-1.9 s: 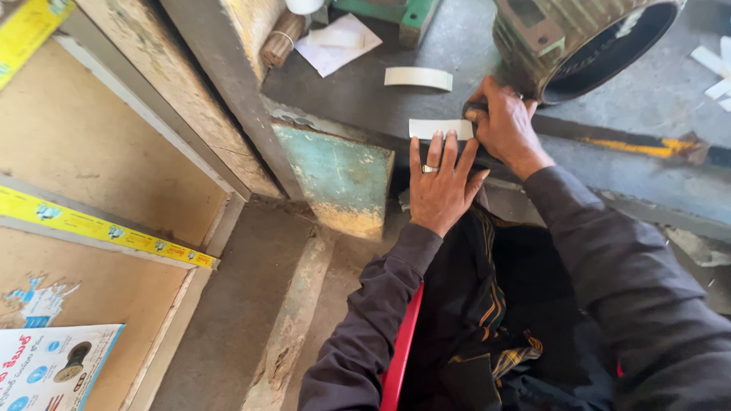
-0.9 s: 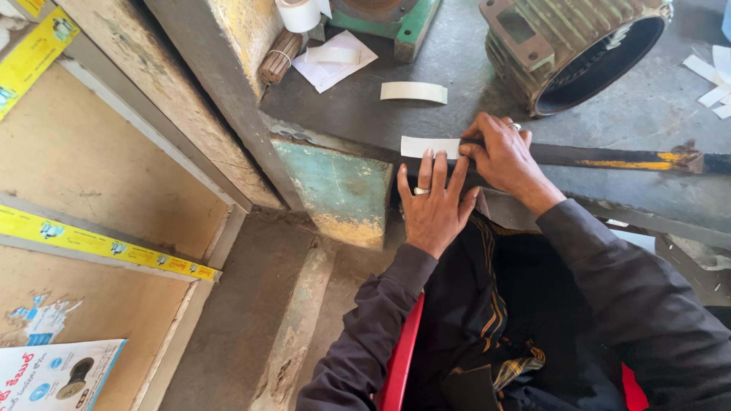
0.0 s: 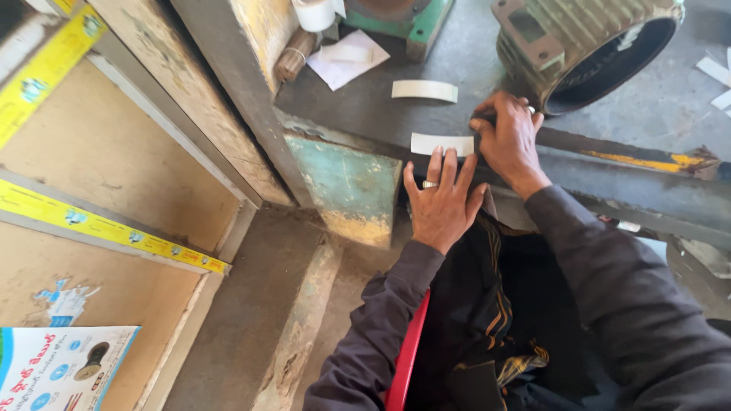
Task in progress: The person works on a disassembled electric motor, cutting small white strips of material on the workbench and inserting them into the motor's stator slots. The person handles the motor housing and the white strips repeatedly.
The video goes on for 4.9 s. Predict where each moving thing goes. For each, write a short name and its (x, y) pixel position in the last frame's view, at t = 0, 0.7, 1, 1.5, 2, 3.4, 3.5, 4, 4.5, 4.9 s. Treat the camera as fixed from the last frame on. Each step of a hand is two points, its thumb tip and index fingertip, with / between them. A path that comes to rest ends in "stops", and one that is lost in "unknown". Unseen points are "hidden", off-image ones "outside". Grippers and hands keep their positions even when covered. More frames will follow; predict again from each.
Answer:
white insulation strip: (442, 144) (444, 142) (441, 140) (439, 151) (592, 254) (629, 291) (623, 291) (626, 290) (618, 289) (612, 283)
black and yellow hacksaw blade: (623, 154) (616, 148) (611, 146) (634, 164) stops
left hand: (482, 183)/(471, 154) (464, 191)/(462, 149) (462, 191)/(460, 149) (450, 162)/(450, 159) (587, 246)/(579, 241) (625, 294)/(623, 274) (628, 294)/(624, 278) (622, 289)/(622, 269) (623, 289)/(620, 278) (614, 286)/(612, 272)
right hand: (473, 124)/(479, 113) (474, 137)/(479, 130) (475, 144)/(478, 140) (508, 129)/(509, 118) (634, 252)/(572, 229) (617, 303)/(646, 278) (622, 301)/(643, 284) (626, 307)/(642, 286) (618, 302)/(620, 278) (608, 301)/(618, 276)

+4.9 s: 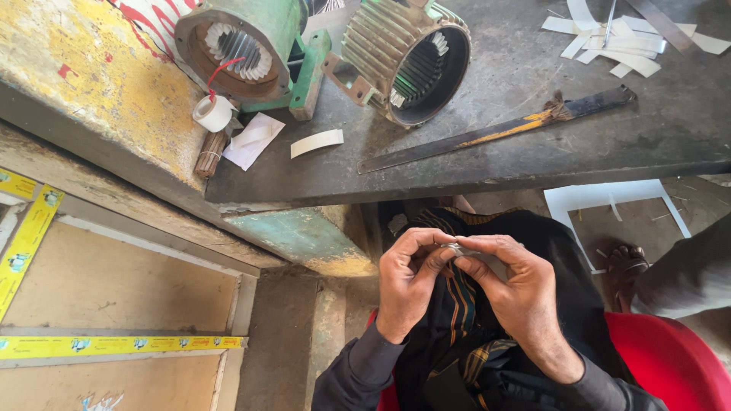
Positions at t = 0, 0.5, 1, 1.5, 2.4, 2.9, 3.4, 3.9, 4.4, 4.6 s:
white insulation strip: (455, 248) (429, 187) (435, 102) (431, 103) (427, 98) (425, 100) stops
left hand: (452, 250)/(449, 239) (422, 200)/(418, 182) (354, 123)/(351, 115) (359, 129)/(359, 122) stops
right hand: (460, 264)/(460, 241) (440, 192)/(442, 183) (435, 100)/(435, 94) (432, 105)/(434, 99) (422, 95)/(424, 91) (417, 95)/(422, 93) (416, 108)/(419, 76) (414, 101)/(425, 65) (415, 101)/(423, 71) (416, 109)/(425, 76)

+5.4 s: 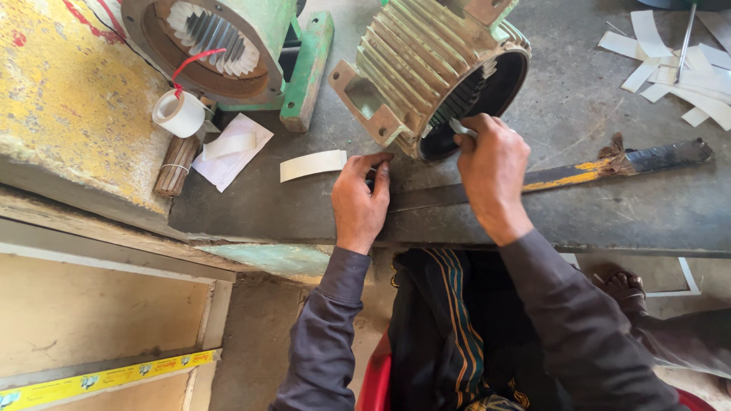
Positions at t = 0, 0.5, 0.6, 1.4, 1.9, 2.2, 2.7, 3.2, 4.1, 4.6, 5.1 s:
white insulation strip: (230, 145) (230, 145) (230, 145) (230, 145) (230, 145) (230, 145) (230, 145) (230, 145) (230, 145) (246, 138) (244, 146)
left hand: (385, 165)/(388, 157) (385, 165)/(388, 158) (386, 166)/(389, 158) (385, 165)/(388, 157) (385, 165)/(387, 156) (386, 165)/(388, 157) (381, 160)/(383, 151) (455, 385)/(417, 328) (324, 175)/(312, 144) (238, 155)/(234, 133) (248, 160)/(245, 144)
right hand: (460, 135)/(468, 121) (463, 130)/(469, 126) (459, 129)/(464, 126) (453, 128)/(463, 133) (459, 129)/(473, 116) (453, 125)/(473, 113) (487, 222)/(491, 213) (547, 390)/(601, 358) (527, 371)/(530, 357) (606, 312)/(612, 296) (591, 321)/(594, 304)

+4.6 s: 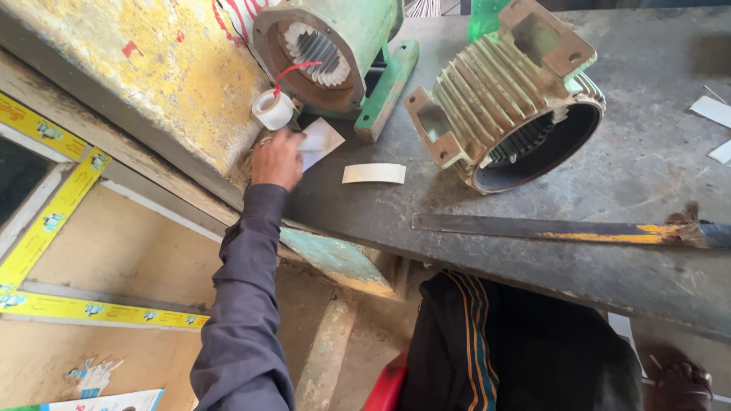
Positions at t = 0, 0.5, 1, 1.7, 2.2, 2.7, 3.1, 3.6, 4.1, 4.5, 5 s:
black and yellow hacksaw blade: (587, 232) (587, 232) (587, 232) (587, 232) (587, 232) (587, 232) (587, 232) (587, 232) (586, 218) (578, 215) (573, 207)
white insulation strip: (311, 142) (308, 148) (308, 157) (465, 312) (474, 365) (479, 378) (469, 357) (436, 308) (377, 225) (385, 226) (391, 219)
left hand: (301, 155)/(302, 136) (309, 161)/(308, 146) (300, 166)/(314, 145) (463, 311)/(481, 285) (452, 326)/(475, 297) (361, 275)/(373, 250) (434, 333)/(436, 289) (442, 310)/(434, 300) (397, 205)/(395, 196) (404, 208)/(405, 197) (413, 208)/(410, 198)
right hand: (642, 377)/(652, 363) (623, 384)/(630, 366) outside/(596, 393) (497, 365)/(501, 314) (487, 376)/(484, 361) (503, 394)/(503, 380) (495, 337)/(493, 309) (449, 308)/(454, 299) (433, 230)/(436, 206) (430, 218)/(421, 206) (433, 221)/(414, 205)

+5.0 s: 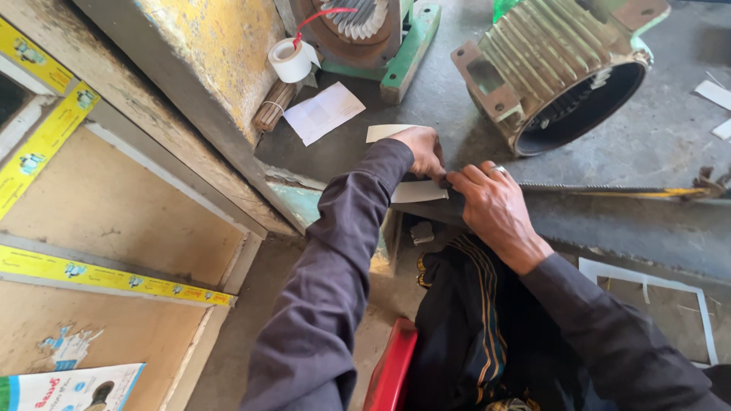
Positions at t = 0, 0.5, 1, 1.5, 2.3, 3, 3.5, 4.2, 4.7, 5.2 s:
black and yellow hacksaw blade: (605, 191) (606, 203) (603, 198) (598, 183) (596, 196) (608, 207) (586, 196) (607, 212) (609, 200) (640, 213)
white insulation strip: (416, 192) (423, 189) (420, 191) (421, 193) (415, 203) (418, 198) (414, 198) (417, 202) (416, 197) (444, 249)
left hand: (437, 183)/(433, 173) (439, 176)/(444, 165) (440, 181)/(443, 166) (440, 183)/(439, 169) (447, 243)/(445, 212) (454, 240)/(447, 207) (449, 239)/(441, 205) (443, 245)/(434, 205) (435, 225)/(435, 195) (424, 271)/(438, 272)
right hand: (467, 194)/(450, 176) (473, 206)/(449, 185) (474, 213)/(445, 188) (462, 194)/(457, 183) (452, 199)/(457, 188) (453, 170)/(460, 158) (444, 187)/(450, 176) (448, 192)/(455, 181) (464, 184)/(465, 175) (475, 228)/(452, 226)

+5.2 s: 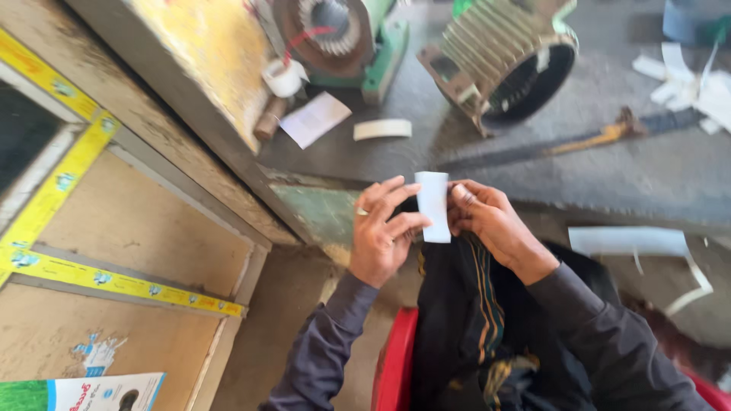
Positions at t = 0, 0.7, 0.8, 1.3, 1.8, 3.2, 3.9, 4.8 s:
black and yellow hacksaw blade: (571, 144) (571, 144) (571, 144) (575, 142) (614, 148) (610, 174) (626, 160) (623, 152)
white insulation strip: (433, 207) (442, 216) (440, 211) (424, 167) (419, 171) (439, 179) (446, 175) (447, 174)
left hand: (417, 226)/(427, 221) (445, 204)/(443, 196) (442, 199)/(439, 194) (429, 155)/(423, 151) (444, 153)/(436, 149) (456, 181)/(455, 170) (463, 165)/(460, 157) (460, 161)/(461, 154)
right hand: (457, 187)/(439, 192) (459, 210)/(457, 199) (455, 206)/(457, 199) (449, 188)/(449, 165) (471, 188)/(454, 171) (471, 170)/(473, 164) (478, 163)/(472, 155) (479, 164)/(473, 155)

